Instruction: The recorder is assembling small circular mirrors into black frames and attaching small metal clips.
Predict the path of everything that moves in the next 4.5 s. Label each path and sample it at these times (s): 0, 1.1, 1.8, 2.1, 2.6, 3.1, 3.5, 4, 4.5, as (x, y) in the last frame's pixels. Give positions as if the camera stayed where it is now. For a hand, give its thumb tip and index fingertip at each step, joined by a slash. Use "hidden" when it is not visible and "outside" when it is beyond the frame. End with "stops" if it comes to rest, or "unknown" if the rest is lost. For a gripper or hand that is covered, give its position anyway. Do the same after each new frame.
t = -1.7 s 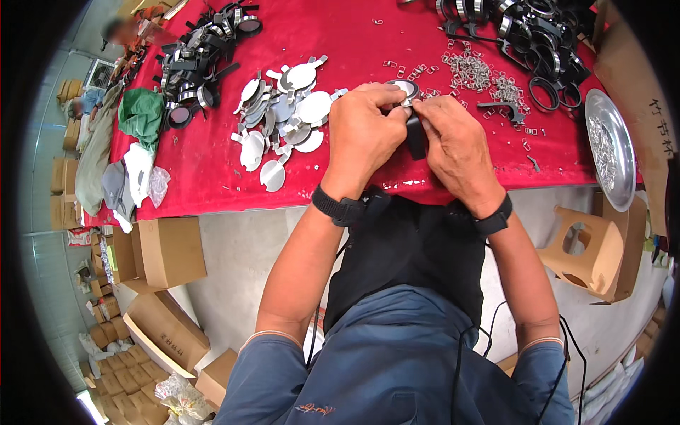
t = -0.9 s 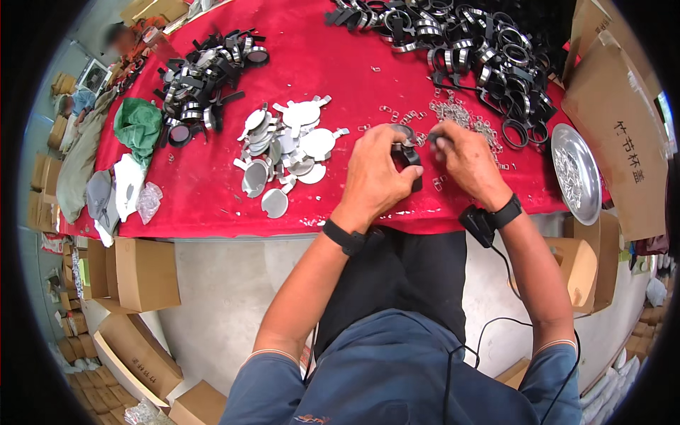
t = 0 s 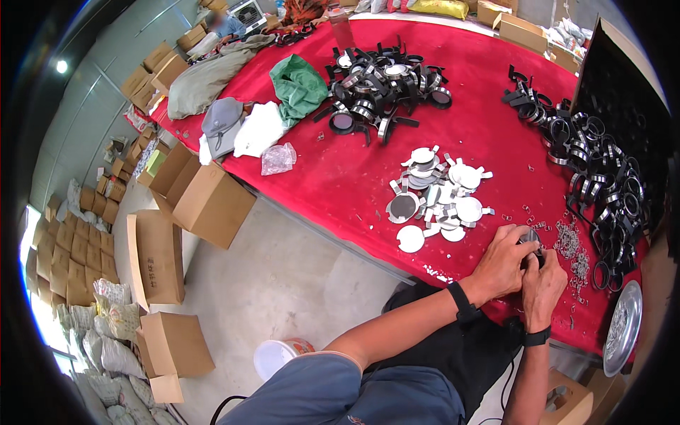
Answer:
black handled ring frame with round mirror fitted: (529, 242) (544, 260) (529, 250) (520, 255) (519, 252) (511, 252) (381, 72) hidden hidden
black curved handle-shaped tool: (540, 258) (536, 276) (540, 280) (532, 276) (532, 270) (552, 280) (548, 290) (551, 289) (561, 280)
left hand: (528, 263)/(534, 242) (519, 295)/(536, 244) (511, 291)/(527, 249) (513, 282)/(522, 253) (511, 277)/(526, 252) (509, 283)/(515, 246) (394, 75)/(374, 44) (457, 170)/(457, 150) (562, 208)/(570, 190)
right hand: (533, 255)/(540, 256) (540, 274)/(536, 270) (539, 279)/(538, 270) (521, 274)/(532, 267) (524, 265)/(532, 266) (547, 275)/(548, 273) (544, 284)/(548, 279) (546, 282)/(546, 278) (557, 283)/(564, 275)

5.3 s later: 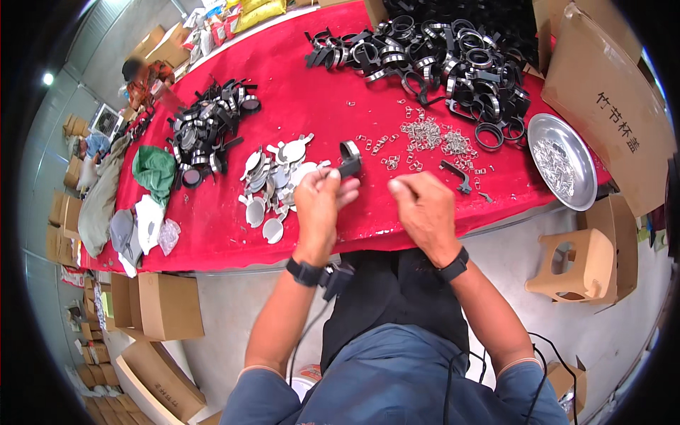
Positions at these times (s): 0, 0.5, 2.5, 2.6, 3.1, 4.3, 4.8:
black handled ring frame with silver band: (350, 158) (363, 178) (362, 173) (360, 174) (361, 177) (359, 187) (344, 179)
round mirror disc with tab: (273, 229) (273, 229) (358, 167) (358, 166) (358, 170) (358, 187) (343, 174)
left hand: (333, 170)/(334, 169) (318, 214)/(313, 204) (358, 183)/(347, 162) (362, 181)/(350, 161) (365, 185)/(356, 167) (340, 192)/(333, 174) (344, 219)/(334, 181)
right hand: (393, 184)/(398, 178) (367, 203)/(386, 209) (377, 165)/(379, 157) (373, 172)/(373, 163) (375, 178)/(373, 170) (363, 177)/(364, 175) (348, 170)/(359, 171)

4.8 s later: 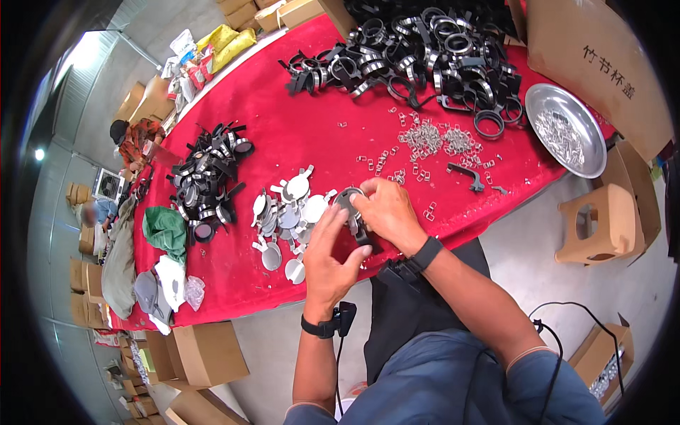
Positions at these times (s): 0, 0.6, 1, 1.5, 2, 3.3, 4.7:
black handled ring frame with silver band: (352, 205) (362, 205) (366, 213) (364, 188) (365, 188) (360, 192) (358, 192)
round mirror disc with tab: (350, 200) (359, 200) (359, 192) (358, 181) (360, 183) (356, 185) (355, 186)
small metal spring clip: hidden hidden hidden (384, 178) (368, 192) hidden hidden
left hand: (361, 245)/(342, 211) (375, 238)/(360, 206) (378, 237)/(363, 205) (381, 212)/(362, 184) (365, 200)/(363, 184) (353, 200)/(351, 189) (353, 202)/(352, 189)
right hand: (354, 195)/(365, 192) (375, 181)/(368, 175) (354, 188)/(346, 186) (386, 174)/(380, 174) (380, 190)/(372, 188) (482, 169)/(476, 159) (548, 129)/(547, 134)

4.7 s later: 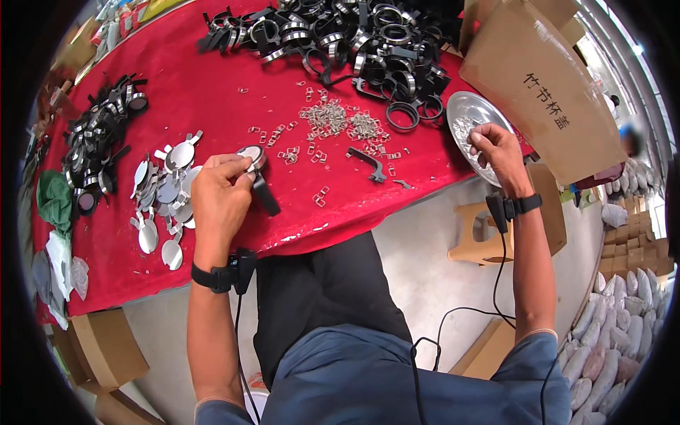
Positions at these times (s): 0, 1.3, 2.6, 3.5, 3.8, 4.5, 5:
black curved handle-shaped tool: (368, 163) (368, 163) (368, 163) (368, 163) (370, 148) (295, 150) (281, 158)
black handled ring frame with silver band: (253, 164) (260, 159) (260, 159) (263, 157) (262, 160) (273, 158) (269, 157)
round mirror disc with tab: (251, 156) (257, 151) (258, 151) (260, 151) (259, 154) (267, 150) (266, 151)
small metal hinge pin: (471, 137) (292, 159) (267, 165) (266, 162) hidden hidden hidden
left hand: (246, 174)/(248, 159) (254, 172)/(256, 154) (251, 174)/(255, 159) (260, 170)/(259, 155) (276, 195)/(262, 158) (292, 183)/(268, 152) (282, 172)/(274, 149)
right hand: (473, 134)/(470, 138) (293, 159)/(290, 161) (276, 164)/(267, 159) (277, 180)/(272, 163) (365, 147)/(370, 129) (309, 148)/(302, 142) (282, 165)/(296, 158)

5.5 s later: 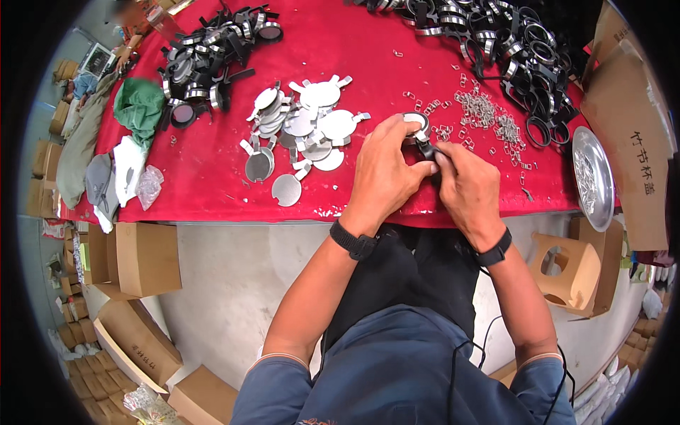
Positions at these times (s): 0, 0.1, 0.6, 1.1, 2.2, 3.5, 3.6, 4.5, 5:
black curved handle-shaped tool: (438, 154) (463, 150) (497, 156) (497, 161) (508, 160) stops
black handled ring frame with silver band: (418, 129) (415, 135) (162, 62) hidden hidden hidden hidden hidden hidden
black handled ring frame with silver band: hidden hidden hidden hidden (402, 135) (423, 131) (423, 131) (417, 136) (415, 137)
round mirror disc with tab: hidden hidden hidden hidden hidden (386, 112) (391, 110) (421, 115) (416, 128)
left hand: (429, 168)/(415, 125) (425, 170)/(414, 126) (162, 60)/(145, 47) (413, 15)/outside (409, 169)/(412, 173) (380, 119)/(379, 115) (387, 121)/(386, 119) (399, 143)/(382, 118) (414, 146)/(403, 122)
right hand: (441, 155)/(443, 145) (464, 150)/(463, 142) (490, 152)/(490, 146) (491, 158)/(493, 151) (422, 152)/(429, 148) (401, 150)/(394, 138) (404, 150)/(397, 137) (441, 127)/(445, 116) (434, 143)/(435, 135)

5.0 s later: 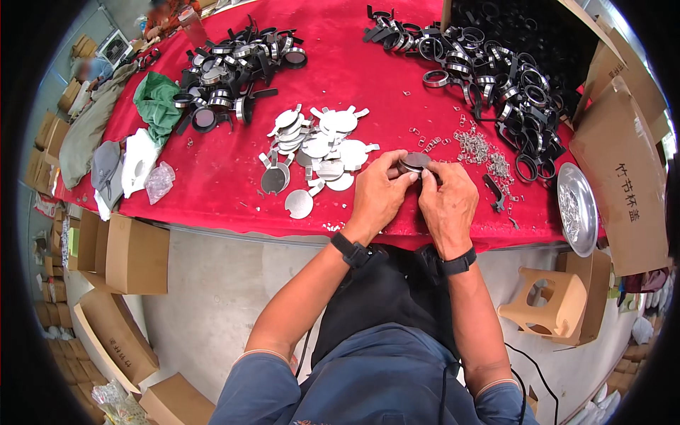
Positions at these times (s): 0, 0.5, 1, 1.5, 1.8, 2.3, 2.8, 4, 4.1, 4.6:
black handled ring frame with silver band: (414, 167) (418, 168) (431, 172) (424, 172) (407, 154) (411, 161) stops
round mirror disc with tab: (415, 159) (418, 163) (431, 170) (424, 172) (405, 150) (410, 155) stops
small metal spring clip: hidden hidden hidden hidden hidden (456, 208) (457, 206) (416, 165) stops
left hand: (412, 175)/(404, 154) (410, 176)/(409, 158) (423, 189)/(428, 161) (413, 169)/(413, 165) (398, 162)/(388, 136) (408, 193)/(409, 159) (406, 190)/(407, 157) (408, 175)/(412, 155) (410, 171)/(414, 156) (410, 168)/(413, 152)
right hand: (430, 173)/(432, 166) (427, 177)/(429, 173) (438, 171)/(434, 165) (429, 173)/(432, 165) (411, 146)/(414, 142) (460, 158)/(455, 157) (462, 211)/(463, 199) (428, 170)/(425, 164) stops

